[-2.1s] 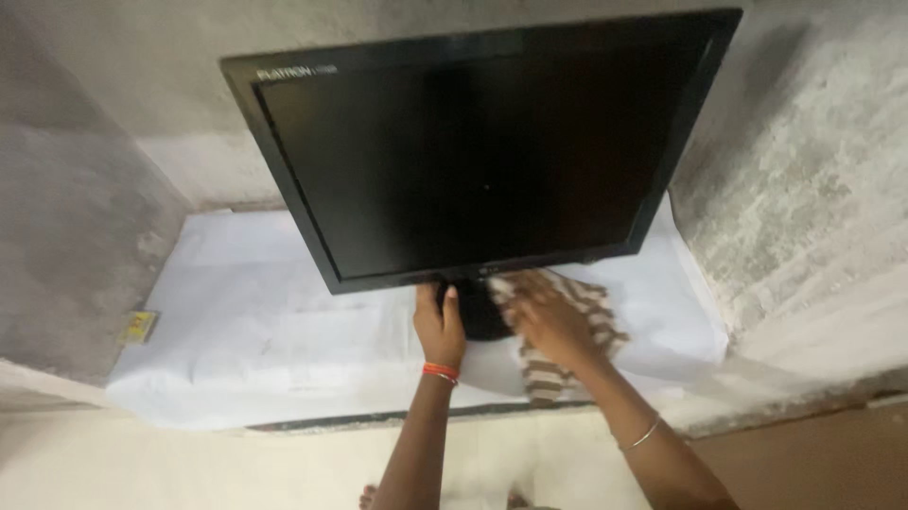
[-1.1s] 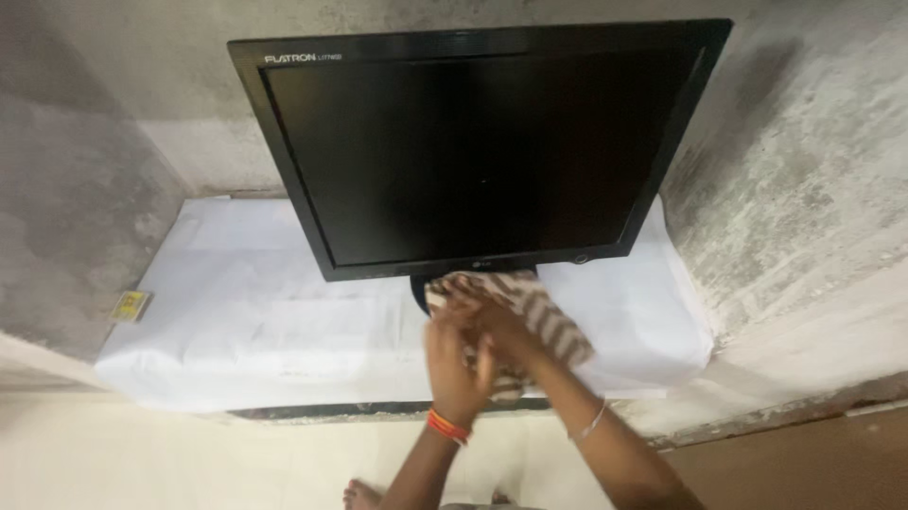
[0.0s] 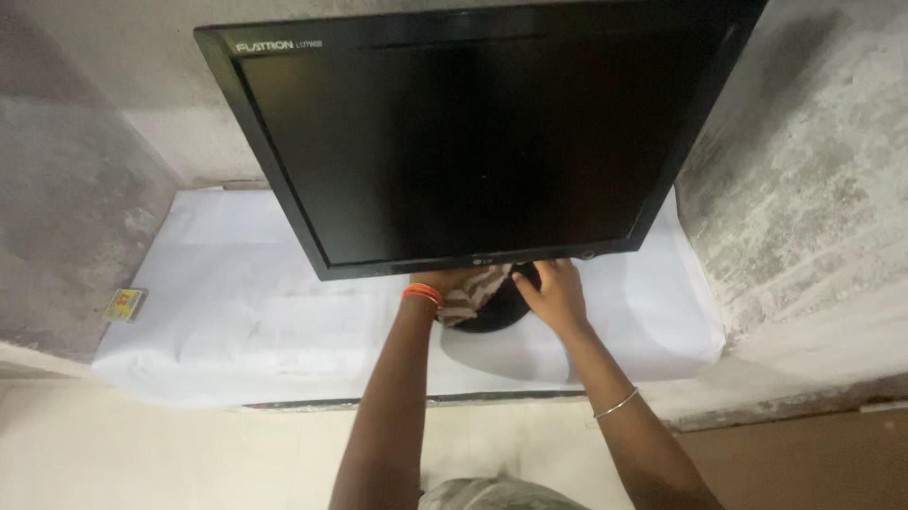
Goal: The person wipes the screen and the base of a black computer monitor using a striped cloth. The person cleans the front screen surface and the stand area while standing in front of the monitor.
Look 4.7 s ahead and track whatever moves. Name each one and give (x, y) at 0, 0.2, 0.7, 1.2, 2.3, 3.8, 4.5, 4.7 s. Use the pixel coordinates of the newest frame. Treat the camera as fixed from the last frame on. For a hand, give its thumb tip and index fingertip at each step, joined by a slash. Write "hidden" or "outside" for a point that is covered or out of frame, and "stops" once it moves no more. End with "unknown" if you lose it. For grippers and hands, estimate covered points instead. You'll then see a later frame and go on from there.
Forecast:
brown and white striped cloth: (472, 289) (478, 294) (476, 299) (459, 290) (475, 299) (526, 308) (538, 288) (541, 299)
left hand: (488, 264)/(462, 235) (495, 266)/(467, 244) (492, 275)/(464, 256) (456, 231)/(431, 208) (502, 281)/(460, 270) (466, 300)/(447, 276) (454, 297)/(420, 267) (455, 296)/(421, 267)
right hand: (516, 277)/(523, 255) (518, 278)/(521, 262) (518, 283)/(520, 259) (514, 281)/(522, 254) (515, 281)/(522, 256) (523, 294)/(533, 285) (500, 278)/(510, 267) (507, 296)/(512, 274)

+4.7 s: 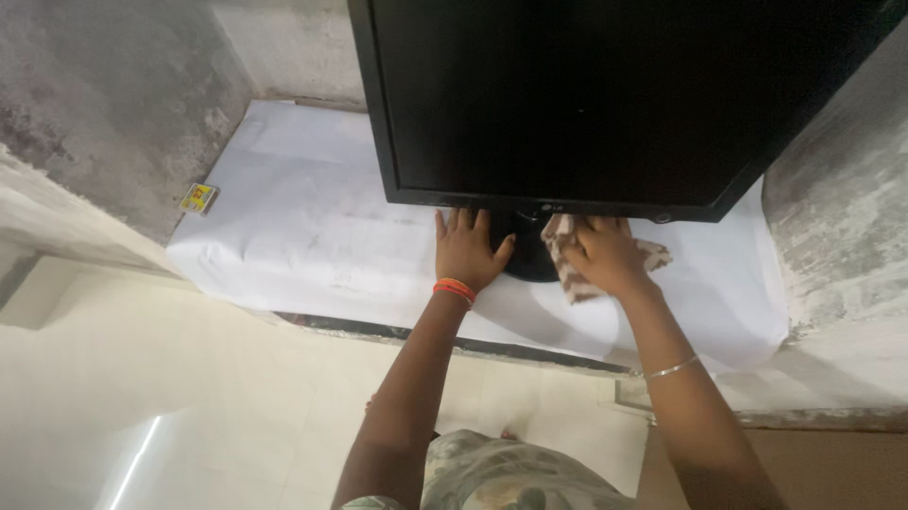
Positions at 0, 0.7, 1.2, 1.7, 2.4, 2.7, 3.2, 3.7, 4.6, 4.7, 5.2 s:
brown and white striped cloth: (596, 256) (600, 231) (583, 260) (521, 247) (562, 266) (601, 269) (605, 237) (591, 270) (513, 250) (534, 256) (607, 266)
left hand: (512, 237)/(481, 204) (509, 238)/(480, 204) (513, 235)/(480, 205) (479, 216)/(468, 203) (496, 218)/(474, 197) (516, 229)/(482, 196) (516, 230)/(485, 198) (517, 229)/(481, 198) (484, 215)/(460, 189) (485, 216)/(463, 192) (503, 218)/(479, 192)
right hand: (562, 247)/(570, 227) (569, 188)/(578, 214) (551, 265)/(560, 258) (474, 265)/(487, 228) (542, 278)/(549, 267) (558, 261)/(570, 247) (564, 206)/(564, 205) (533, 263)/(571, 217) (463, 243)/(474, 207) (474, 260)/(481, 220) (575, 230)/(581, 221)

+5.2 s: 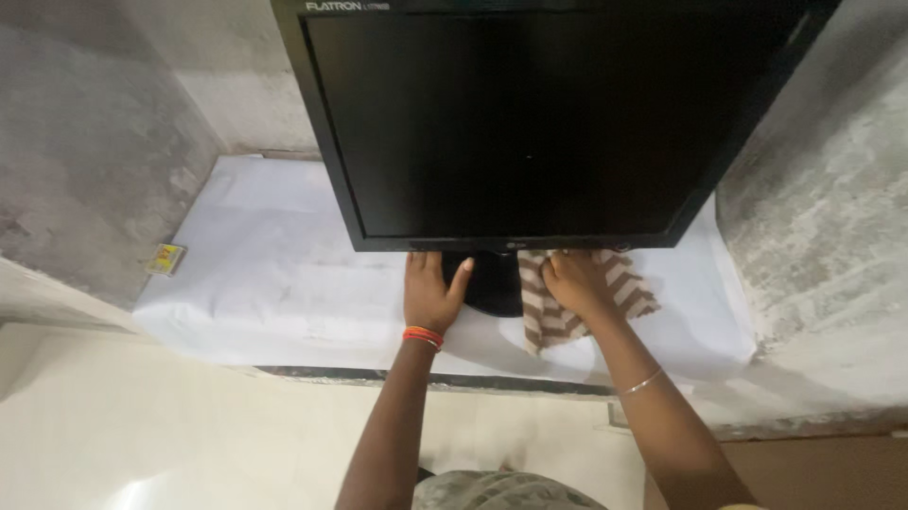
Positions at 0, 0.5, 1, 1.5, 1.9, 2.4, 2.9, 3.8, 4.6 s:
brown and white striped cloth: (579, 295) (572, 278) (526, 307) (480, 283) (519, 306) (552, 284) (557, 283) (490, 284) (562, 300)
left hand: (470, 260)/(446, 236) (473, 261)/(444, 237) (467, 258)/(443, 232) (458, 259)/(431, 237) (457, 259)/(426, 232) (474, 259)/(440, 232) (479, 266)/(443, 238) (446, 254)/(429, 238) (459, 253)/(439, 236)
right hand: (545, 262)/(550, 252) (535, 236)/(540, 237) (485, 319)/(478, 287) (435, 264)/(450, 234) (472, 309)/(477, 275) (514, 267)/(533, 239) (526, 261)/(535, 249) (440, 266)/(443, 243) (530, 279)/(543, 269)

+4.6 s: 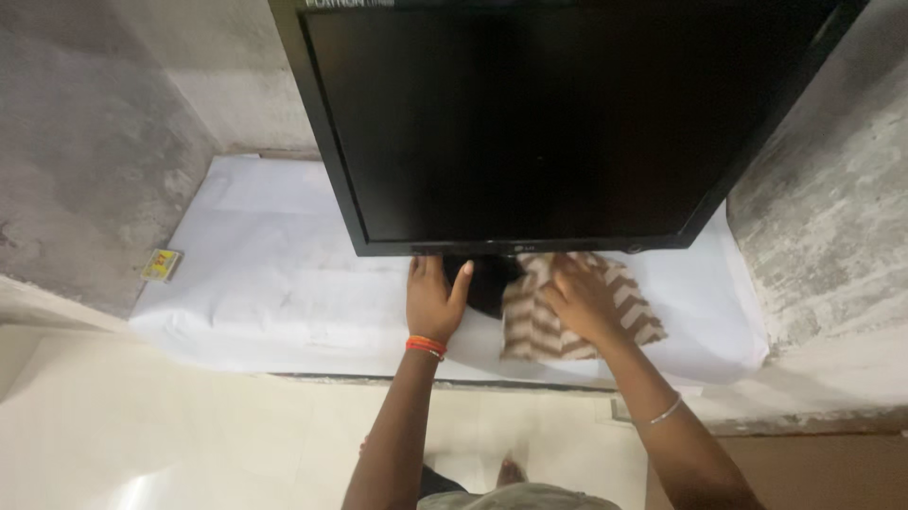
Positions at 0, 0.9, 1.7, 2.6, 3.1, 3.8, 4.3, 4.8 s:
brown and white striped cloth: (573, 307) (579, 323) (569, 316) (504, 296) (566, 315) (569, 307) (521, 317) (506, 299)
left hand: (471, 265)/(449, 246) (503, 290)/(462, 249) (498, 284)/(458, 246) (464, 273)/(438, 248) (475, 274)/(447, 244) (482, 275)/(454, 266) (466, 269)/(441, 241) (459, 270)/(436, 250)
right hand: (540, 287)/(553, 276) (534, 312)/(553, 279) (529, 299)/(544, 301) (445, 280)/(450, 261) (534, 287)/(543, 256) (538, 277)/(550, 263) (470, 309)/(470, 273) (451, 293)/(453, 259)

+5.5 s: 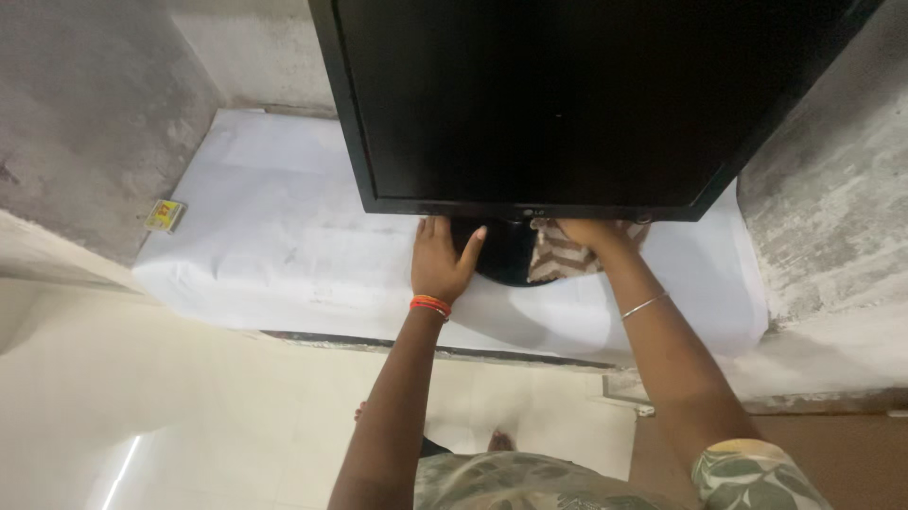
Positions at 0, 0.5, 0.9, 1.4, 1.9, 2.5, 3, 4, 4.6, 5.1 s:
brown and white striped cloth: (582, 245) (532, 280) (476, 244) (514, 262) (577, 278) (593, 281) (584, 252) (517, 271) (590, 260) (585, 261)
left hand: (485, 230)/(455, 214) (469, 231)/(442, 207) (429, 224)/(392, 201) (442, 223)/(416, 204) (463, 224)/(435, 212) (504, 239)/(451, 205) (500, 235)/(450, 207) (471, 225)/(448, 209) (485, 225)/(458, 211) (489, 225)/(459, 208)
right hand: (546, 206)/(545, 209) (475, 278)/(480, 240) (431, 212)/(446, 206) (444, 239)/(453, 215) (532, 242)/(547, 220) (544, 256)/(549, 223) (548, 208)/(552, 209) (456, 257)/(463, 235) (548, 212)/(559, 202) (562, 204)/(567, 195)

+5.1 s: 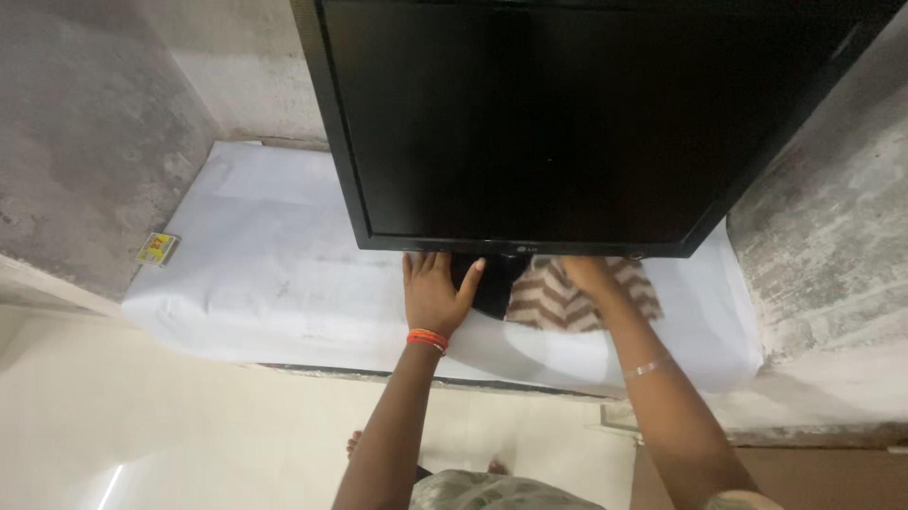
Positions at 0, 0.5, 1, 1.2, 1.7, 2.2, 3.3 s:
brown and white striped cloth: (579, 293) (569, 269) (564, 308) (532, 301) (485, 274) (513, 293) (753, 125)
left hand: (482, 262)/(453, 244) (473, 260)/(448, 245) (471, 262)/(445, 246) (457, 263)/(430, 237) (441, 262)/(412, 238) (442, 264)/(413, 244) (338, 199)/(312, 177)
right hand: (555, 238)/(560, 228) (555, 196)/(561, 198) (494, 293)/(512, 268) (458, 286)/(463, 253) (439, 240)/(449, 228) (443, 265)/(451, 259) (726, 137)/(759, 90)

